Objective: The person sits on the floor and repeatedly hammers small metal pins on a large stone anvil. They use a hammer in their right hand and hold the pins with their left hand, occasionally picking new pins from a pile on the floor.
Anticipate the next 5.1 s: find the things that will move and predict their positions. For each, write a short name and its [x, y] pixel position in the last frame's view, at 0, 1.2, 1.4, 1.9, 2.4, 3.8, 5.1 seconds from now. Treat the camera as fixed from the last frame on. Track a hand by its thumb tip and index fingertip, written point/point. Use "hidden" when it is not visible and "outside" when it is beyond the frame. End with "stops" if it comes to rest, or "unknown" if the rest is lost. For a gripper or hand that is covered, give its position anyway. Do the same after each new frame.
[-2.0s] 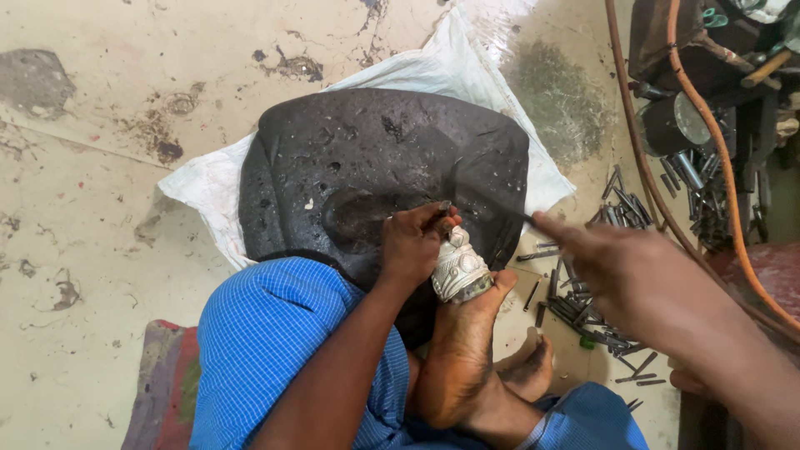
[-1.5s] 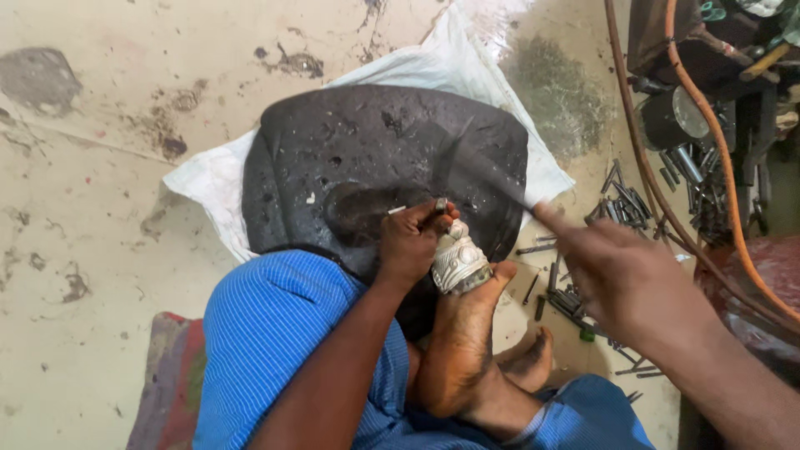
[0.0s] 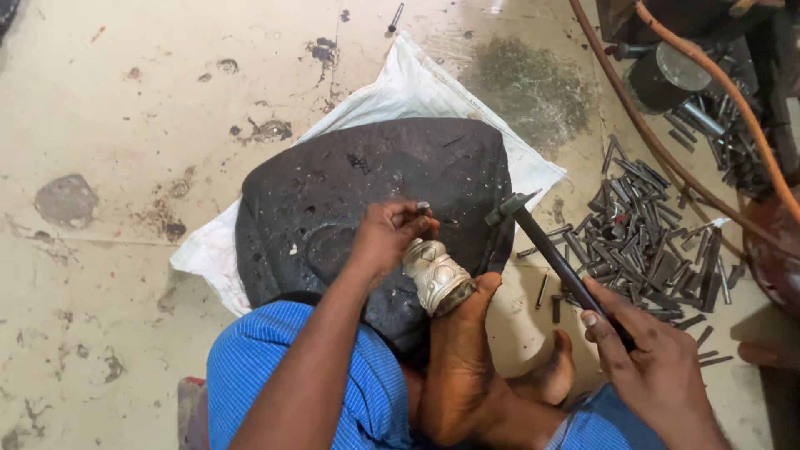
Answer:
hammer with dark handle: [559, 265] [528, 211] [510, 230] [583, 270] [601, 378] [528, 316] [513, 331]
embossed silver cup-shaped ornament: [438, 276] [438, 276] [438, 276] [438, 276] [435, 283] [425, 260] [425, 260]
flat steel chisel: [422, 211] [426, 221] [426, 221] [399, 189] [419, 216] [434, 233] [436, 250]
left hand: [430, 221]/[432, 215] [425, 228]/[429, 221] [424, 223]/[426, 214] [411, 193]/[411, 188] [422, 211]/[425, 223] [429, 239]/[436, 227] [419, 257]/[435, 248]
right hand: [592, 319]/[594, 280] [549, 252]/[536, 206] [543, 269]/[524, 231] [586, 327]/[598, 292] [583, 431]/[595, 406] [533, 376]/[544, 328] [519, 393]/[524, 350]

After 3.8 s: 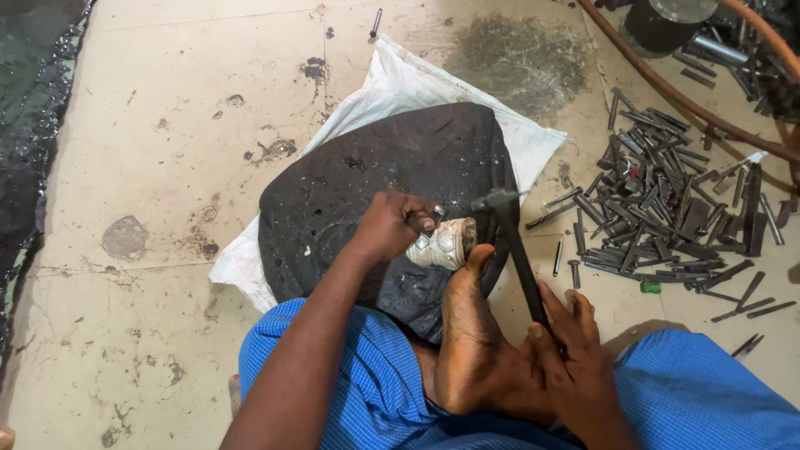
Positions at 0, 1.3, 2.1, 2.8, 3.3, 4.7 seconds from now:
hammer with dark handle: [525, 275] [507, 289] [503, 297] [437, 235] [387, 256] [344, 196]
flat steel chisel: [434, 214] [438, 229] [440, 229] [372, 229] [357, 238] [369, 232]
left hand: [430, 220]/[435, 209] [423, 237]/[436, 227] [423, 238]/[438, 225] [378, 236]/[377, 234] [374, 242]/[375, 234] [379, 239]/[380, 230]
right hand: [535, 328]/[542, 285] [520, 344]/[517, 304] [519, 342]/[522, 305] [484, 297]/[467, 243] [475, 316]/[404, 247] [438, 266]/[374, 216]

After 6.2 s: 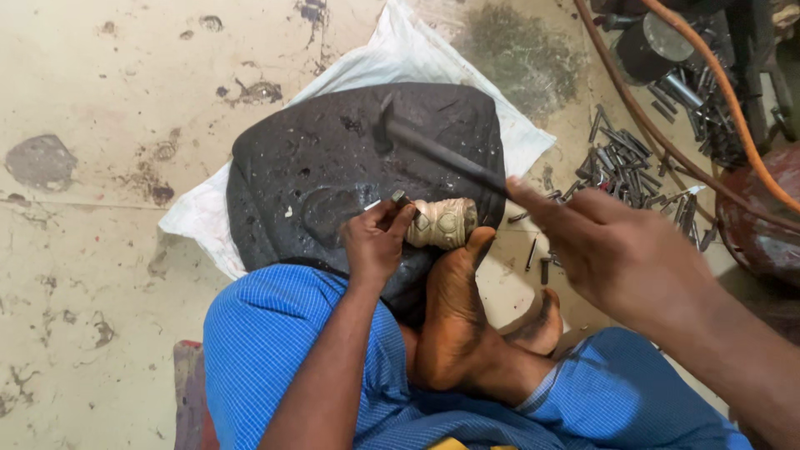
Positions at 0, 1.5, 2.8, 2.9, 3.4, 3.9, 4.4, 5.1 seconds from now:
hammer with dark handle: [478, 172] [527, 272] [519, 274] [533, 265] [489, 288] stops
flat steel chisel: [401, 201] [424, 196] [411, 193] [359, 164] [325, 197] [318, 204] [324, 208] [324, 208]
left hand: [410, 206]/[404, 201] [449, 209]/[455, 193] [441, 209]/[444, 193] [401, 176]/[402, 161] [345, 194]/[337, 189] [366, 184]/[357, 174] [530, 214]/[500, 136] [556, 224]/[542, 234]
right hand: [545, 235]/[507, 185] [554, 329]/[561, 290] [549, 310]/[557, 275] [552, 313]/[555, 283] [516, 311]/[515, 288] [524, 295]/[520, 285] [577, 292]/[573, 277] [724, 301]/[716, 292]

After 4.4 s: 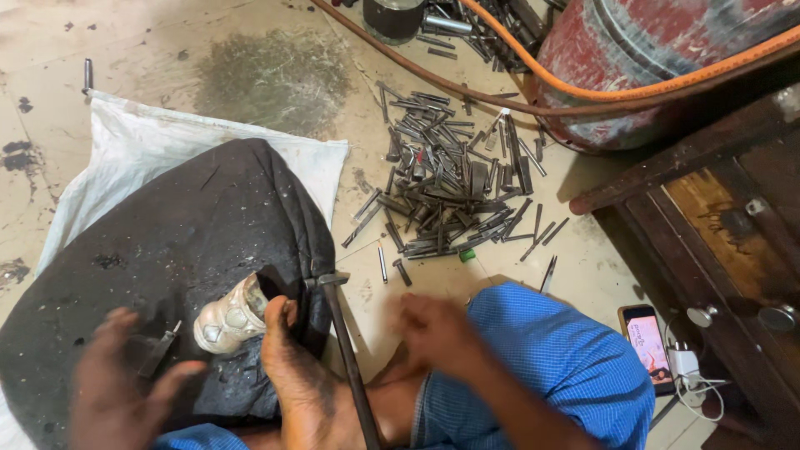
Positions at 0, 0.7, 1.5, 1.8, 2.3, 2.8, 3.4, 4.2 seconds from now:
left hand: [234, 325]/[126, 277] [304, 291]/[316, 295] [286, 283]/[300, 288] [288, 281]/[301, 286] [294, 280]/[306, 284] [290, 279]/[305, 282] [281, 265]/[297, 269] [264, 256]/[280, 261]
right hand: [396, 321]/[391, 302] [560, 220]/[552, 215] [565, 225]/[549, 210] [526, 227]/[520, 198] [464, 213]/[463, 186] [468, 149]/[471, 140] [367, 182]/[374, 167] [389, 173]/[390, 151]

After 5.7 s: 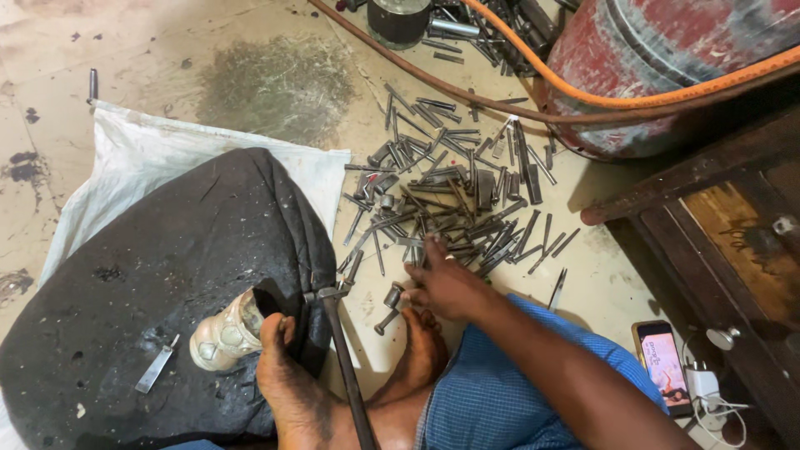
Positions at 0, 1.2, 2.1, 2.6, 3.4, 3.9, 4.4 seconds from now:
thin steel punch: hidden hidden [540, 225] [539, 218] [586, 217] [573, 219] [572, 221]
right hand: [410, 295]/[410, 261] [503, 284]/[466, 245] [530, 226]/[527, 212] [536, 216]/[533, 208] [591, 209]/[585, 200] [571, 215]/[567, 211] [569, 216]/[564, 213]

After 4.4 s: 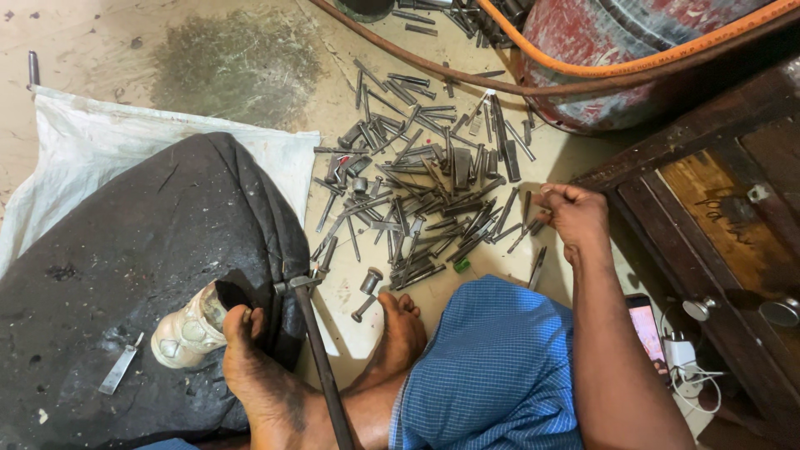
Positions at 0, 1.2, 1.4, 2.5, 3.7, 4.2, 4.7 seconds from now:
thin steel punch: hidden hidden hidden [488, 233] [491, 205] [480, 201] [476, 217]
left hand: [233, 313]/[254, 310] [232, 311]/[256, 312] [231, 309]/[253, 310] [226, 312]/[249, 313] [189, 307]/[222, 297] outside outside
right hand: [546, 191]/[541, 189] [525, 203]/[531, 195] [527, 198]/[538, 194] [501, 250]/[484, 215] [485, 212]/[487, 198] [480, 204]/[482, 190] [470, 221]/[471, 208]

